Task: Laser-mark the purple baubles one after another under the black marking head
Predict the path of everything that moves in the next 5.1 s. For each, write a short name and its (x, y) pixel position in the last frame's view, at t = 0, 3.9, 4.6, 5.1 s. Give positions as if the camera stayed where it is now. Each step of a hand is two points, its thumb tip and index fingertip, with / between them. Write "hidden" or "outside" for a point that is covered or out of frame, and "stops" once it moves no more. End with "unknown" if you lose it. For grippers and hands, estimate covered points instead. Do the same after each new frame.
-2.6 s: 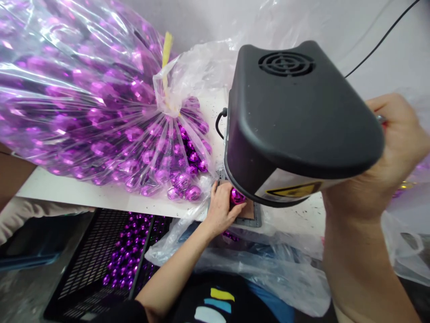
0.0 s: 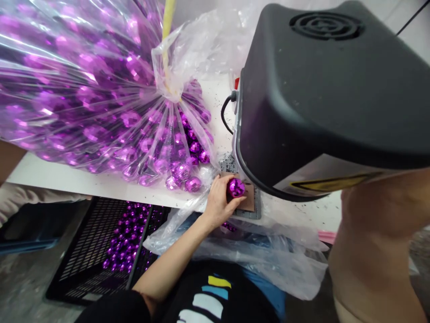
purple faceted bauble: hidden (202, 172) (196, 167) (223, 185)
left hand: (242, 196)/(237, 180) (193, 190)/(206, 179) (200, 171)/(195, 159) (226, 187)/(224, 176)

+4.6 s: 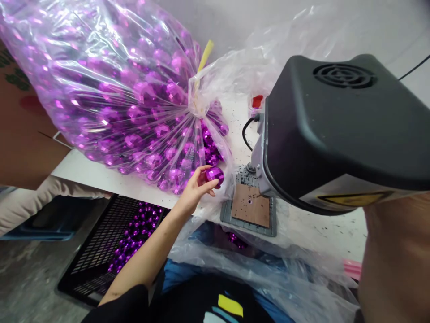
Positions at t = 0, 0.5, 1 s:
purple faceted bauble: (215, 176) (240, 196) (251, 200)
left hand: (219, 181)/(214, 168) (242, 198)/(240, 188) (255, 206)/(252, 191)

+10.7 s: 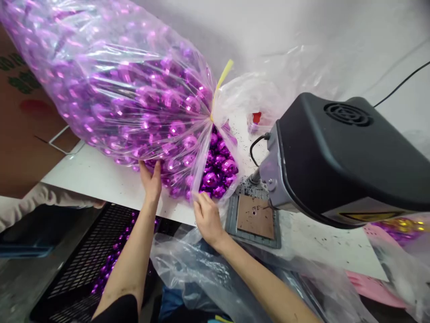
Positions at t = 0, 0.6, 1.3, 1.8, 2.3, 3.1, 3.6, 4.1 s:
purple faceted bauble: hidden (223, 174) (228, 188) (254, 222) (246, 206) (258, 211) stops
large tied bag of purple baubles: (128, 94) (135, 97) (162, 113) stops
red-handled machine lever: hidden hidden hidden outside outside (427, 169) outside hidden
left hand: (158, 162)/(145, 154) (213, 180)/(216, 167) (231, 199)/(227, 178) (263, 229)/(256, 212) (253, 210)/(247, 199) (264, 219)/(260, 202) stops
right hand: (184, 207)/(191, 195) (188, 234)/(194, 216) unknown

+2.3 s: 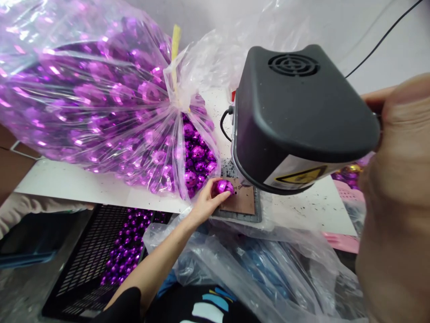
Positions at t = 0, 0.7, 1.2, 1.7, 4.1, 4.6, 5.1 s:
purple faceted bauble: (224, 188) (238, 192) (239, 191) (239, 192) (236, 233) (231, 239) (231, 239)
purple faceted bauble: hidden hidden hidden hidden (211, 172) (212, 169) (225, 193)
left hand: (230, 192)/(226, 182) (244, 198)/(240, 183) (246, 198)/(240, 184) (246, 199)/(242, 185) (231, 217)/(234, 208) (217, 175)/(212, 159) (228, 191)/(228, 185)
right hand: (425, 75)/(343, 105) (418, 90)/(340, 113) (337, 107)/(340, 139) unknown

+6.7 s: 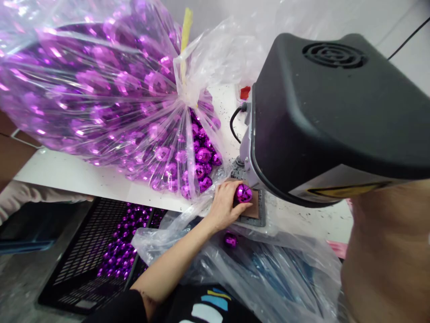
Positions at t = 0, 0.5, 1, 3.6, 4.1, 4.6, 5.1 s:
purple faceted bauble: (243, 194) (244, 193) (245, 194) (240, 232) (230, 244) hidden hidden
purple faceted bauble: hidden hidden hidden hidden (207, 174) (231, 193) (243, 195)
left hand: (247, 202)/(244, 185) (249, 200)/(246, 185) (250, 200)/(247, 190) (246, 239)/(244, 213) (216, 181)/(207, 163) (237, 197)/(232, 183) (252, 202)/(245, 185)

